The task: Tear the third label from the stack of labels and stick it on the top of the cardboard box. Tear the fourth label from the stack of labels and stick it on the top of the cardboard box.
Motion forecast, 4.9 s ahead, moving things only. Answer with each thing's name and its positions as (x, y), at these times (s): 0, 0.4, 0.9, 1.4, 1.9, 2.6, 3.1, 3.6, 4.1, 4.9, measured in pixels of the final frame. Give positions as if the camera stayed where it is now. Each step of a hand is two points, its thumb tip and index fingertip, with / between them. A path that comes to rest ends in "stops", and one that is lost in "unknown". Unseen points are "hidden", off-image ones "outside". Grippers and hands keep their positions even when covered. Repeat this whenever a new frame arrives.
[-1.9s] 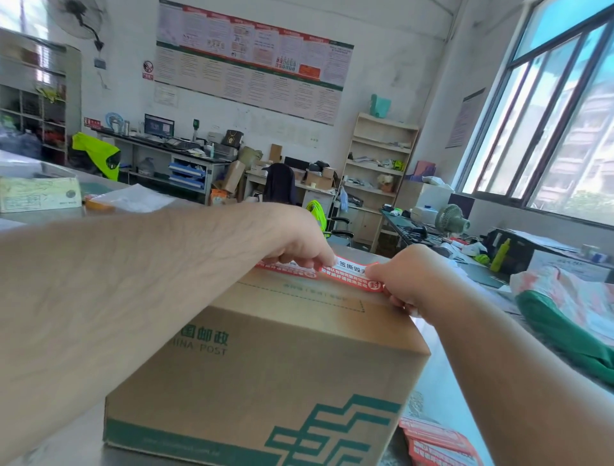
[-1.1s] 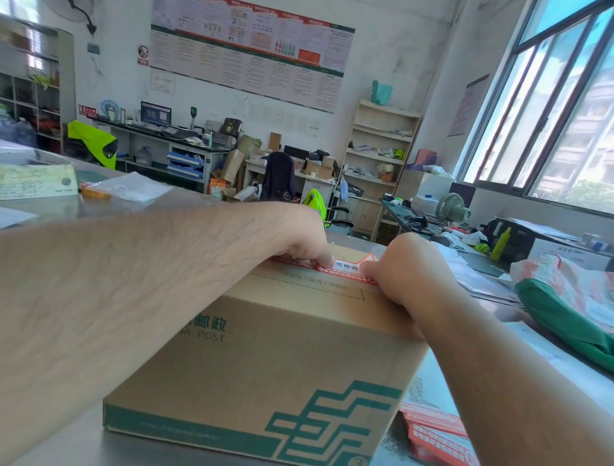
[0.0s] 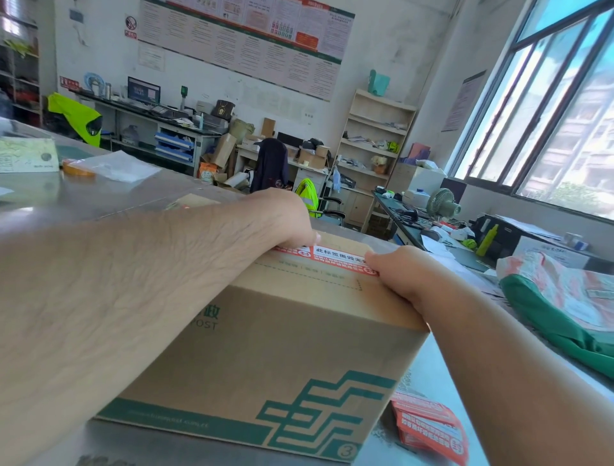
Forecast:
red and white seal label: hidden hidden hidden hidden hidden hidden hidden (417, 417) (422, 416) (432, 418)
bunch of white, red-edged label backing papers: hidden hidden hidden hidden hidden (329, 439) (353, 458) outside (359, 463) outside
left hand: (323, 232)/(288, 225) (330, 239)/(290, 232) (329, 238)/(294, 234) (300, 207)/(283, 210) (352, 271)/(306, 288) (381, 446)/outside outside outside outside outside/(402, 463)
right hand: (368, 252)/(371, 273) (360, 261)/(371, 277) (364, 274)/(374, 281) (376, 280)/(388, 272) (397, 329)/(423, 307) (410, 451)/(412, 462) (466, 426)/(455, 443) (451, 423)/(431, 421) (428, 414)/(461, 423) (461, 422)/(470, 412)

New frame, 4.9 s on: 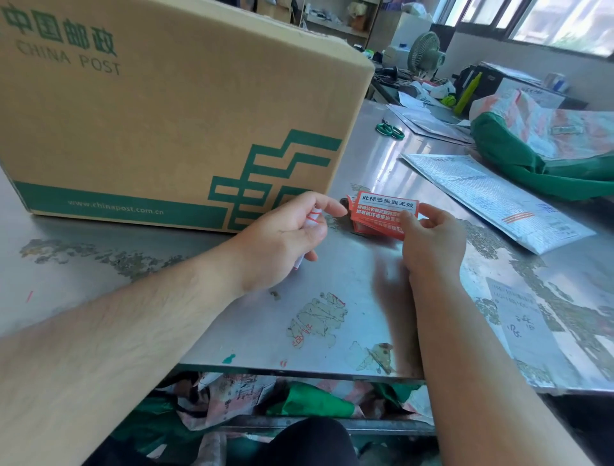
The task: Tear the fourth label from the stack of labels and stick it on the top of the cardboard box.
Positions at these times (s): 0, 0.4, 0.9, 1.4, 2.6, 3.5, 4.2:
red and white seal label: (385, 212) (394, 202) (370, 219) (236, 195) (221, 227) (192, 217) (192, 227)
bunch of white, red-edged label backing papers: (310, 226) (321, 236) (230, 240) (118, 241) (136, 214) hidden (103, 215)
left hand: (325, 225)/(347, 218) (335, 241)/(363, 196) (233, 239)/(263, 225) (141, 146)/(202, 173) (189, 219)/(174, 233) (164, 191)/(169, 224) (162, 217)/(167, 234)
right hand: (409, 208)/(419, 204) (415, 205)/(408, 200) (377, 249)/(390, 253) (260, 214)/(254, 211) (243, 221)/(266, 214) (228, 224)/(193, 209) (216, 240)/(183, 223)

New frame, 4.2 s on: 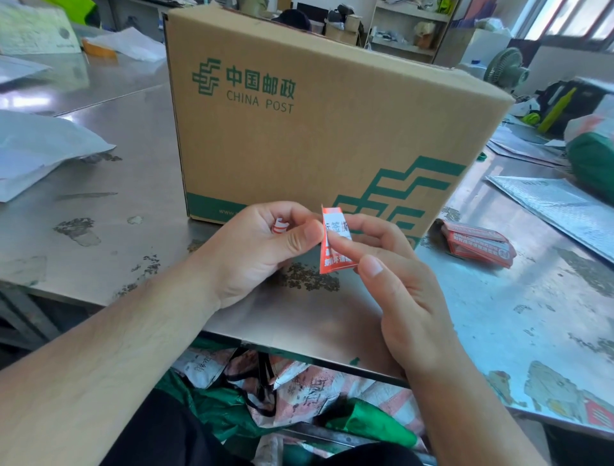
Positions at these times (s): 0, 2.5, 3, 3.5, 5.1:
red and white seal label: (337, 240) (324, 238) stops
left hand: (320, 230)/(330, 245) (324, 231)/(324, 236) stops
right hand: (361, 253)/(326, 236) (349, 258)/(325, 232) (367, 251)/(328, 224) (366, 253)/(326, 225) (356, 252)/(336, 234)

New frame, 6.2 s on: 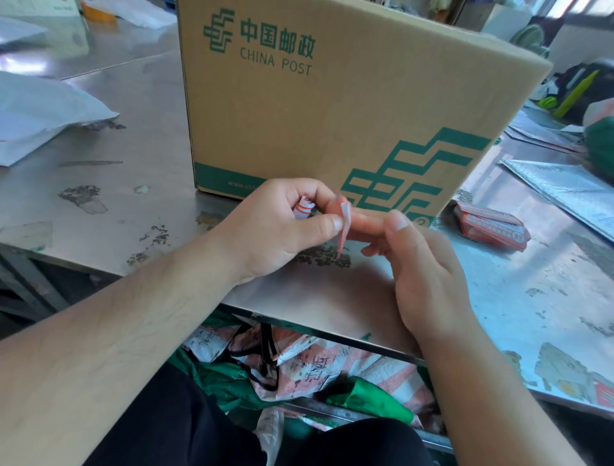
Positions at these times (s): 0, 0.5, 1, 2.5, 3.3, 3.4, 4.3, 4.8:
red and white seal label: (343, 224) (353, 234) (353, 236) (354, 226) (365, 212) (361, 213) (383, 214) (379, 214)
bunch of white, red-edged label backing papers: (304, 207) (314, 221) (313, 222) (307, 224) (300, 193) (297, 193) (287, 191) (306, 195)
left hand: (338, 223)/(336, 229) (349, 237)/(346, 238) (350, 235)/(347, 237) (316, 212)/(309, 213) (288, 202)/(302, 180) (285, 203)/(304, 169) (292, 170)/(313, 146) (376, 242)/(342, 178)
right hand: (392, 211)/(340, 211) (376, 208)/(346, 232) (372, 212)/(352, 231) (387, 208)/(367, 229) (406, 204)/(382, 222) (406, 201)/(382, 220) (423, 202)/(397, 212) (419, 203)/(393, 219)

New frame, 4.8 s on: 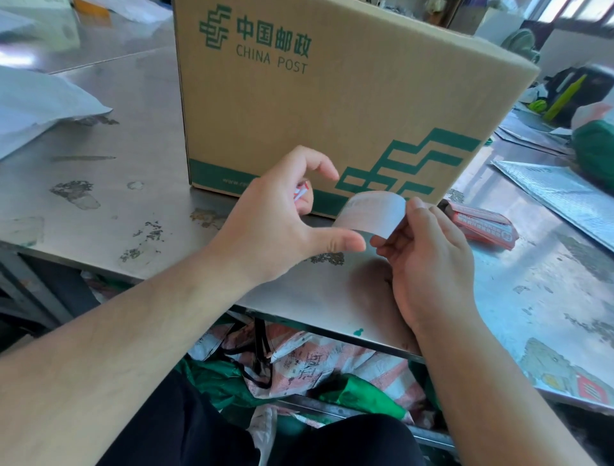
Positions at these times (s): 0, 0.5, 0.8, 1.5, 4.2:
red and white seal label: (371, 212) (369, 213) (336, 197) (336, 211) outside
bunch of white, red-edged label backing papers: (300, 192) (305, 205) (282, 189) (279, 194) outside
left hand: (368, 239)/(335, 176) (347, 213)/(335, 216) (329, 190)/(317, 198) (330, 190)/(315, 205) outside
right hand: (411, 201)/(385, 217) (405, 202)/(385, 216) (383, 200)/(373, 207) (364, 212)/(356, 235) outside

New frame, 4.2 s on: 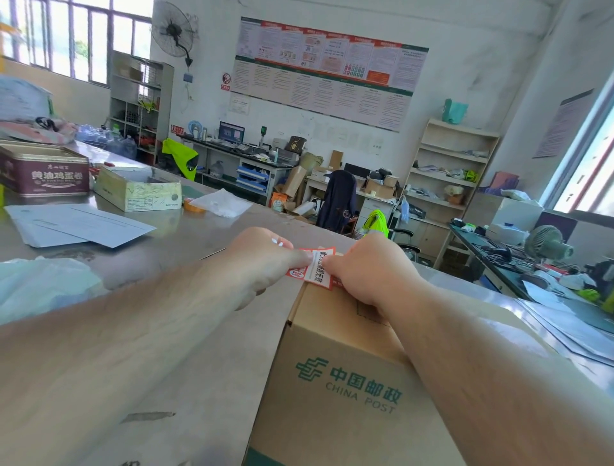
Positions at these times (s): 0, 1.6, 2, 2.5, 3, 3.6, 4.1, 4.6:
left hand: (313, 249)/(297, 249) (311, 247)/(307, 285) (311, 249)/(313, 283) (308, 255)/(307, 275) (306, 252)/(307, 281) (298, 274)/(301, 300) (244, 287)/(268, 323) (321, 444)/outside
right hand: (326, 255)/(343, 273) (324, 261)/(342, 278) (316, 269)/(345, 288) (324, 259)/(349, 281) (318, 262)/(350, 287) (316, 278)/(341, 290) (346, 306)/(367, 323) outside

